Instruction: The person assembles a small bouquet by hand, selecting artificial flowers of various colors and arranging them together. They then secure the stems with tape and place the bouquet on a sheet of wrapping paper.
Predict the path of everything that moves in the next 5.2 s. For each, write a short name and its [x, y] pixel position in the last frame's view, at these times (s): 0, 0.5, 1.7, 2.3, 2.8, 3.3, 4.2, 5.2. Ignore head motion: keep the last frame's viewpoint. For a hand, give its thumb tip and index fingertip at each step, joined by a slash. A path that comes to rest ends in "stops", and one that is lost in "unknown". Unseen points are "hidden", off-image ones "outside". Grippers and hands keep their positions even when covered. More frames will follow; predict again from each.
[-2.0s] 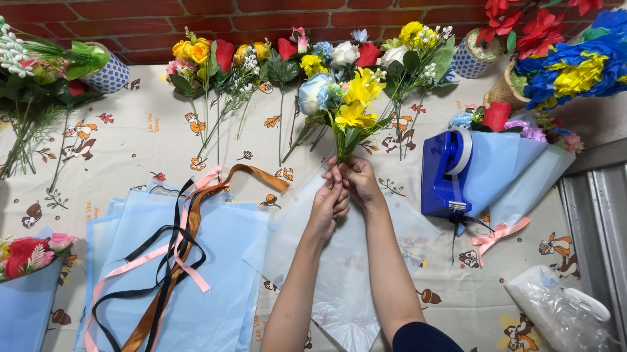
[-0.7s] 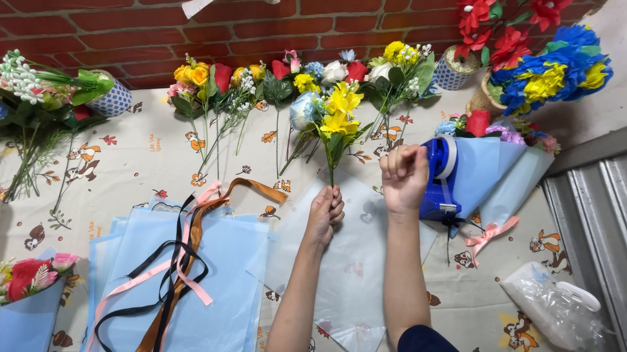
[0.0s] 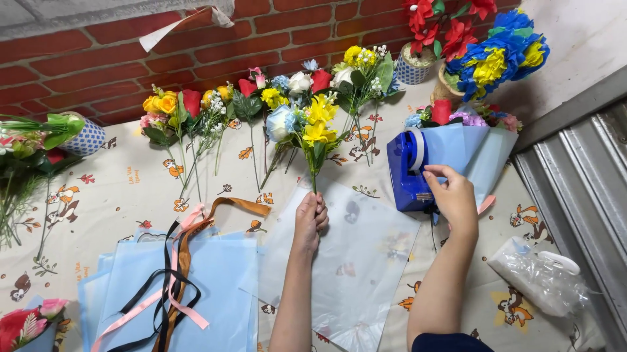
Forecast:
small bouquet of yellow, blue and pink flowers: [310, 132] [309, 132] [308, 131] [308, 130] [308, 129] [325, 133] [341, 134] [330, 133]
left hand: [314, 194]/[320, 201] [314, 193]/[320, 200] [313, 191]/[319, 199] [312, 192]/[318, 199] [313, 191]/[320, 200] [325, 196]/[332, 204] [334, 199]/[342, 207] [327, 194]/[336, 205]
right hand: [427, 176]/[426, 172] [426, 171]/[429, 163] [429, 207]/[429, 190] [431, 208]/[428, 187] [408, 186]/[398, 156] [341, 197]/[341, 184] [336, 187]/[351, 177] [339, 183]/[339, 183]

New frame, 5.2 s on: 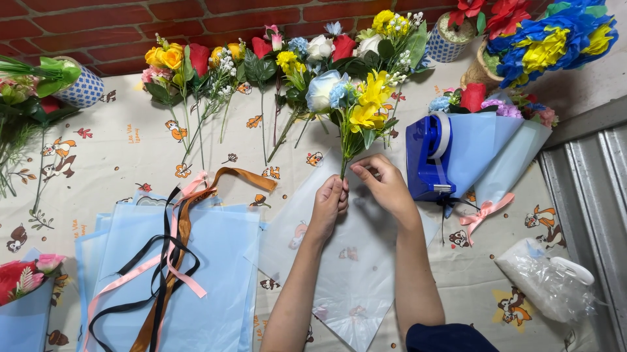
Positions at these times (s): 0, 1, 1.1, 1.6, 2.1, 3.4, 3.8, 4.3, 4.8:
small bouquet of yellow, blue and pink flowers: [351, 110] [361, 113] stops
left hand: [339, 176]/[347, 188] [345, 181]/[352, 194] [344, 180]/[351, 193] [342, 179]/[349, 191] [343, 182]/[348, 195] [339, 184]/[342, 196] [343, 187]/[343, 199] [348, 188]/[346, 198] [343, 183]/[345, 196]
right hand: [354, 166]/[353, 165] [349, 172]/[357, 171] [347, 169]/[358, 163] [344, 180]/[347, 175] [347, 174]/[349, 170] [344, 177]/[345, 176] [346, 178]/[339, 164] [344, 179]/[343, 164] [347, 172]/[349, 156]

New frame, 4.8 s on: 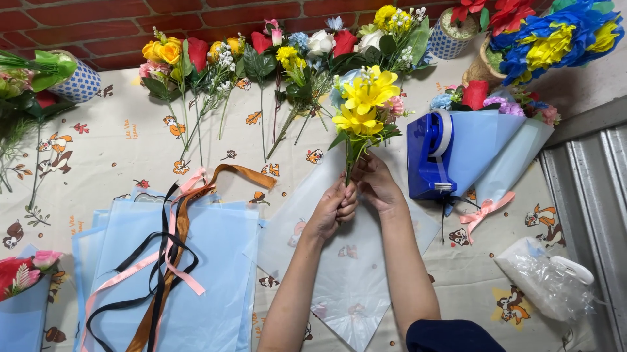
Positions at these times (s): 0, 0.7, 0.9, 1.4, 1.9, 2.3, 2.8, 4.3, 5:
small bouquet of yellow, blue and pink flowers: [362, 112] [340, 108] [348, 109] [335, 104] [329, 104] [312, 104] [315, 105] [348, 107] [331, 106]
left hand: [345, 181]/[347, 194] [334, 178]/[337, 189] [337, 178]/[341, 190] [329, 174]/[338, 183] [329, 172]/[338, 179] [325, 171]/[332, 177] [325, 171]/[334, 177] [340, 176]/[347, 182] [334, 173]/[342, 179]
right hand: [349, 170]/[351, 153] [340, 172]/[352, 157] [341, 176]/[352, 154] [342, 178]/[344, 152] [341, 171]/[341, 154] [338, 174]/[330, 163] [340, 166]/[333, 153] [342, 164]/[346, 160] [354, 154]/[347, 161]

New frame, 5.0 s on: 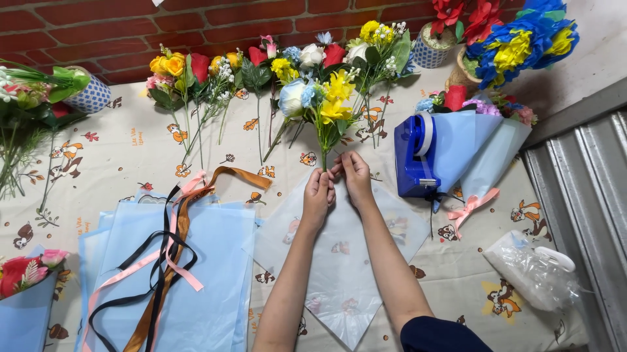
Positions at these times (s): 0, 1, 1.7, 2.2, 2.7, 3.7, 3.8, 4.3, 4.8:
small bouquet of yellow, blue and pink flowers: [320, 110] [319, 108] [348, 136] [386, 155] [340, 165] [313, 176] stops
translucent white wrapping sheet: [340, 241] [340, 241] [340, 241] [340, 241] [328, 228] [325, 230] [325, 229] [327, 234] [327, 234]
left hand: [324, 171]/[332, 177] [321, 171]/[329, 176] [345, 212]/[337, 216] [344, 212]/[345, 202] [312, 213]/[309, 202] [305, 212]/[303, 217] [308, 214]/[311, 221] [314, 226]/[317, 223] [332, 237]/[315, 236]
right hand: [344, 153]/[337, 161] [331, 164]/[330, 170] [345, 206]/[337, 200] [370, 211]/[372, 203] [342, 220]/[348, 213] [327, 223]/[331, 222] [327, 222]/[333, 224] stops

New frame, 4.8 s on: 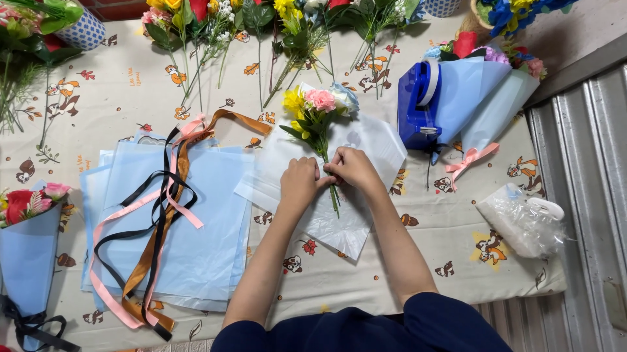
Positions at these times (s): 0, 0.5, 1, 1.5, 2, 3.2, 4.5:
left hand: [330, 180]/[314, 178] [336, 181]/[315, 176] [335, 181]/[315, 177] [334, 184]/[315, 180] [335, 183]/[314, 179] [327, 182]/[314, 180] [329, 193]/[315, 182]
right hand: [327, 169]/[333, 170] [328, 170]/[338, 165] [349, 156]/[348, 136] [349, 162]/[350, 141] [352, 255]/[347, 220] [339, 192]/[336, 180] [333, 190]/[328, 176]

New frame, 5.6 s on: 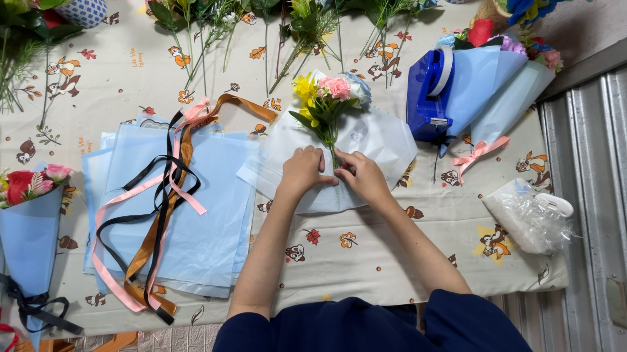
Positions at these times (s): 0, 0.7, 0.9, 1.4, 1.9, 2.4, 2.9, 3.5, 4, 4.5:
right hand: [339, 170]/[336, 152] [339, 170]/[335, 154] [346, 157]/[342, 148] [450, 109]/[453, 103] [445, 97]/[444, 105] [436, 132]/[438, 136] [440, 139]/[442, 140] [452, 123]/[446, 121] [345, 167]/[334, 134] [337, 172]/[329, 147]

